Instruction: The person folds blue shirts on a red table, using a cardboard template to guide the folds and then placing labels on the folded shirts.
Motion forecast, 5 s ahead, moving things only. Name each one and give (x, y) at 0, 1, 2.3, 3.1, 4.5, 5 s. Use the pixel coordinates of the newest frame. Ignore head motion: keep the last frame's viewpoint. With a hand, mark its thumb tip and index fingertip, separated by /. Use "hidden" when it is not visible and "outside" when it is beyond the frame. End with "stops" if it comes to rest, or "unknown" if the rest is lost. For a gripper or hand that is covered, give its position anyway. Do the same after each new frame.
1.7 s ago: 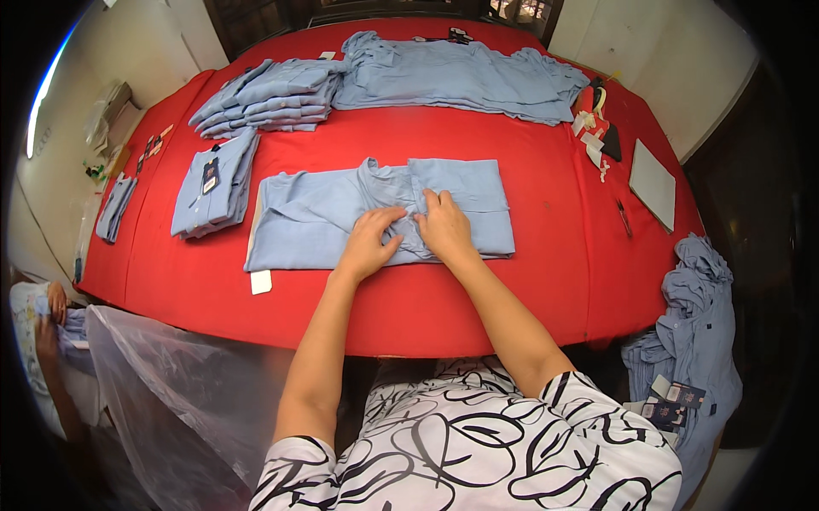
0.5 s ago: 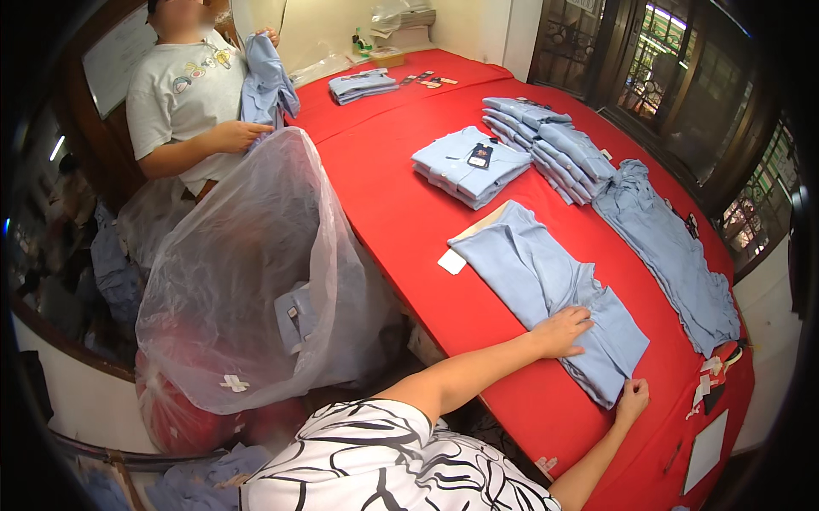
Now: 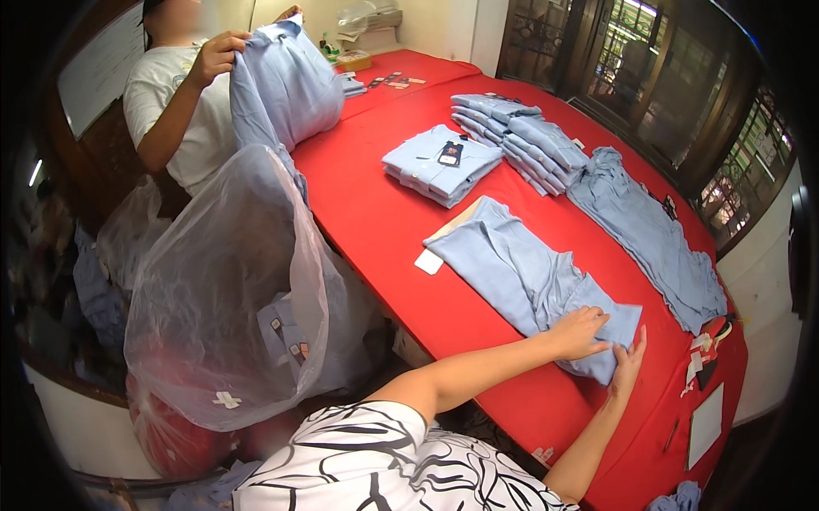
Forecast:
light blue buttoned shirt: (531, 284) (491, 257) (598, 336) stops
navy and white hang tag: (429, 262) (429, 262) (573, 416) stops
left hand: (600, 345)/(602, 316) (465, 220)/(456, 209) (546, 357)/(544, 340) (567, 355)/(562, 354) (567, 391)/(596, 366) (567, 393)/(590, 377)
right hand: (618, 346)/(638, 325) (595, 355)/(595, 344) (609, 385)/(614, 374) (609, 373)/(602, 375) (622, 356)/(638, 353) (623, 338)/(631, 338)

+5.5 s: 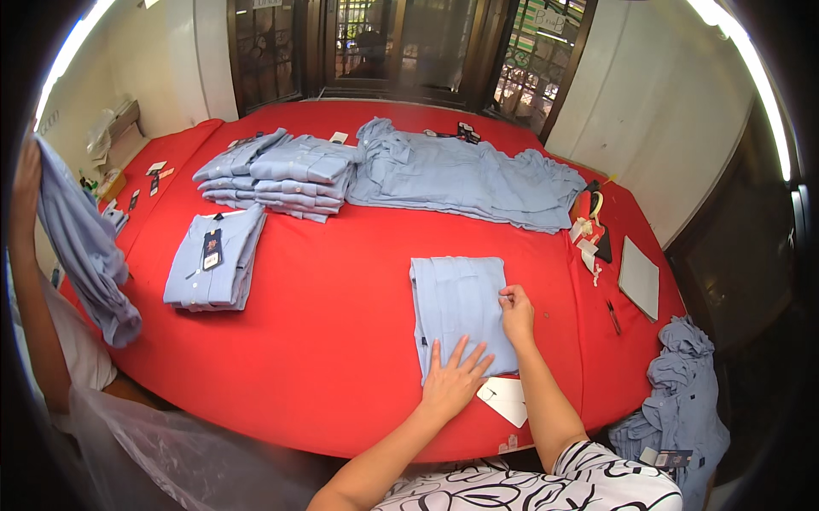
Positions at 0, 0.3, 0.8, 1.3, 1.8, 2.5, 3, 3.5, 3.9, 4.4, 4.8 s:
light blue buttoned shirt: (461, 314) (464, 314) (467, 319) (472, 317) (399, 326) stops
navy and white hang tag: (504, 399) (504, 399) (504, 399) (485, 396) (337, 332) (336, 316) (332, 302) (335, 304) (339, 302) hidden hidden
left hand: (485, 381)/(491, 356) (485, 379)/(489, 354) (437, 377)/(422, 350) (416, 368)/(432, 344) (347, 263)/(353, 251) (352, 252)/(347, 251) (345, 261)/(357, 252) (350, 267)/(347, 264) (386, 263)/(379, 248) (435, 259)/(421, 257) (429, 261)/(422, 256)
right hand: (500, 300)/(503, 292) (507, 328)/(520, 321) (515, 354)/(527, 339) (572, 331)/(551, 324) (448, 268)/(449, 259) (443, 280)/(441, 268) (444, 282)/(439, 275) (436, 283)/(440, 273) (435, 280)/(441, 267) (443, 301)/(442, 285) (440, 330)/(446, 306)

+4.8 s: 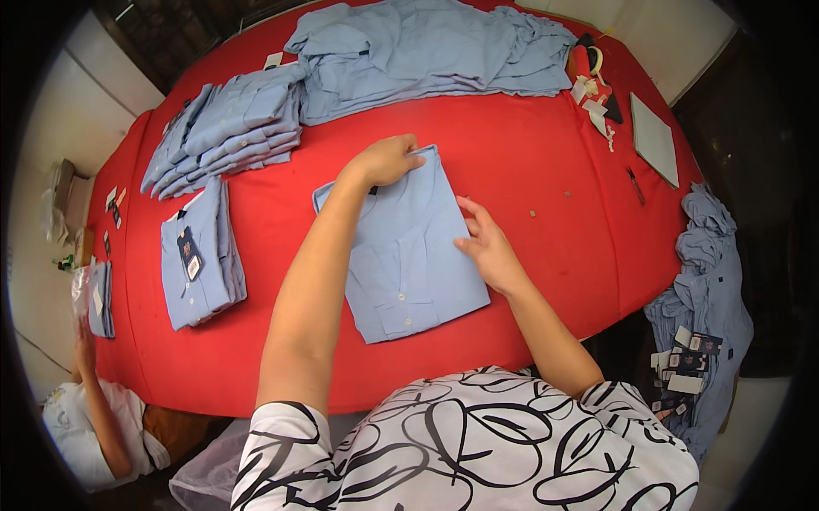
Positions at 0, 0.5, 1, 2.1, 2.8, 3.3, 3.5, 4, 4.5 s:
navy and white hang tag: hidden hidden (349, 229) (405, 260) stops
left hand: (421, 161)/(410, 156) (409, 161)/(390, 143) (352, 231)/(324, 174) (323, 205)/(332, 175) (350, 190)/(326, 193) (371, 268)/(352, 263) (377, 279)/(361, 275) (352, 271)/(339, 275) (345, 220)/(349, 199)
right hand: (456, 239)/(455, 208) (429, 271)/(439, 234) (430, 270)/(440, 232) (440, 280)/(409, 264) (400, 321)/(394, 283) (330, 199)/(345, 175) (330, 186)/(347, 176) (427, 177)/(424, 161) (458, 185)/(449, 165)

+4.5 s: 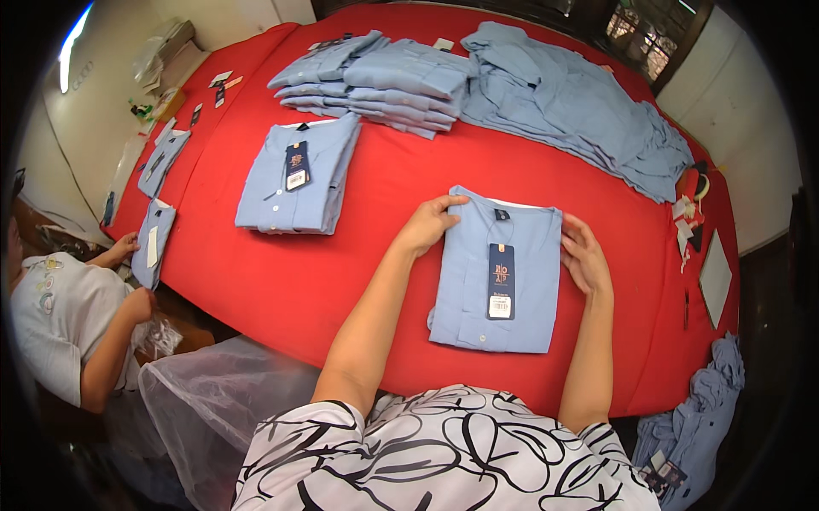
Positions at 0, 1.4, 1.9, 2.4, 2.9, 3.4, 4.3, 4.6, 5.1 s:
light blue buttoned shirt: (498, 273) (366, 179) stops
light blue buttoned shirt: (557, 92) (567, 115) (579, 267) (557, 282) (589, 325) (546, 304) (517, 324) stops
left hand: (458, 217)/(468, 201) (394, 128)/(393, 126) (505, 301)/(506, 282) (368, 342)/(373, 330) (254, 104)/(300, 66) (339, 323)/(345, 309) (539, 406)/(549, 375) (536, 410)/(546, 379) (533, 377)/(538, 340)
right hand: (564, 238)/(563, 218) (593, 229)/(598, 219) (635, 338)/(635, 337) (669, 306)/(667, 288) (758, 274)/(755, 266) (663, 351)/(663, 346) (548, 306)/(550, 283) (535, 287)/(532, 268) (552, 271)/(556, 270)

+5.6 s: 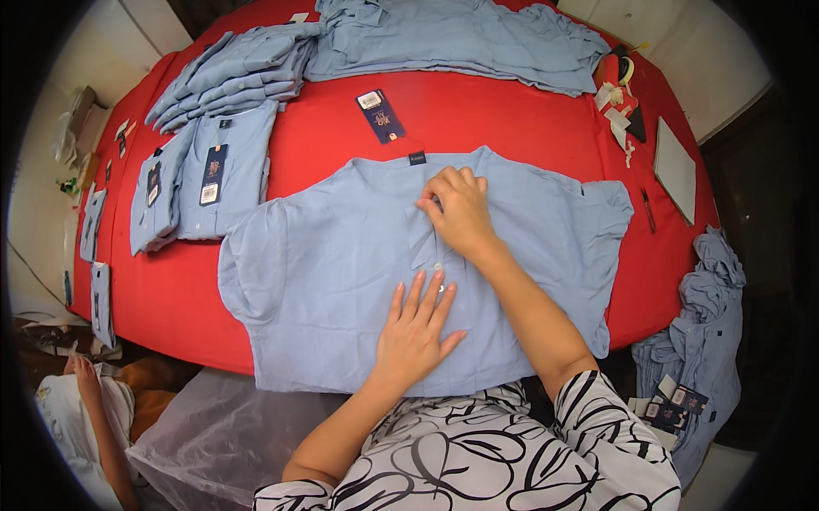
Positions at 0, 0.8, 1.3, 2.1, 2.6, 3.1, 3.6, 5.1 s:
light blue buttoned shirt: (422, 272) (432, 280) (429, 285) (419, 313) (389, 314) (363, 334) (424, 336) (428, 234)
left hand: (460, 333)/(451, 286) (423, 271)/(412, 230) unknown
right hand: (420, 203)/(427, 200) (479, 226)/(474, 206) (621, 245)/(617, 232) (528, 342)/(521, 334) (468, 278)/(477, 261) (462, 363)/(459, 329) (696, 229)/(693, 221) (625, 282)/(623, 270)

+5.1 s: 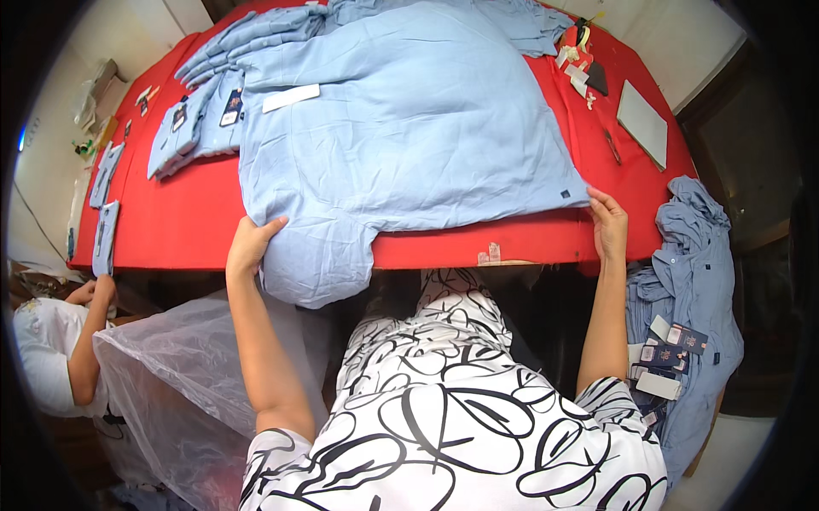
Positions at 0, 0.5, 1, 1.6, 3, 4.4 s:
light blue buttoned shirt: (403, 141) (411, 148) (411, 148) (394, 150) (419, 155) (393, 145)
small dark thread snips: (613, 146) (613, 146) (616, 145) (377, 213) (540, 230) (405, 227)
left hand: (284, 218)/(277, 204) (386, 249)/(383, 224) (379, 239)/(380, 227) (375, 219)/(381, 210) (388, 233)/(389, 227) (372, 238)/(370, 235)
right hand: (593, 201)/(590, 190) (610, 145)/(613, 135) (614, 148)/(613, 146) (400, 224)/(403, 215) (540, 232)/(545, 232) (404, 235)/(409, 229)

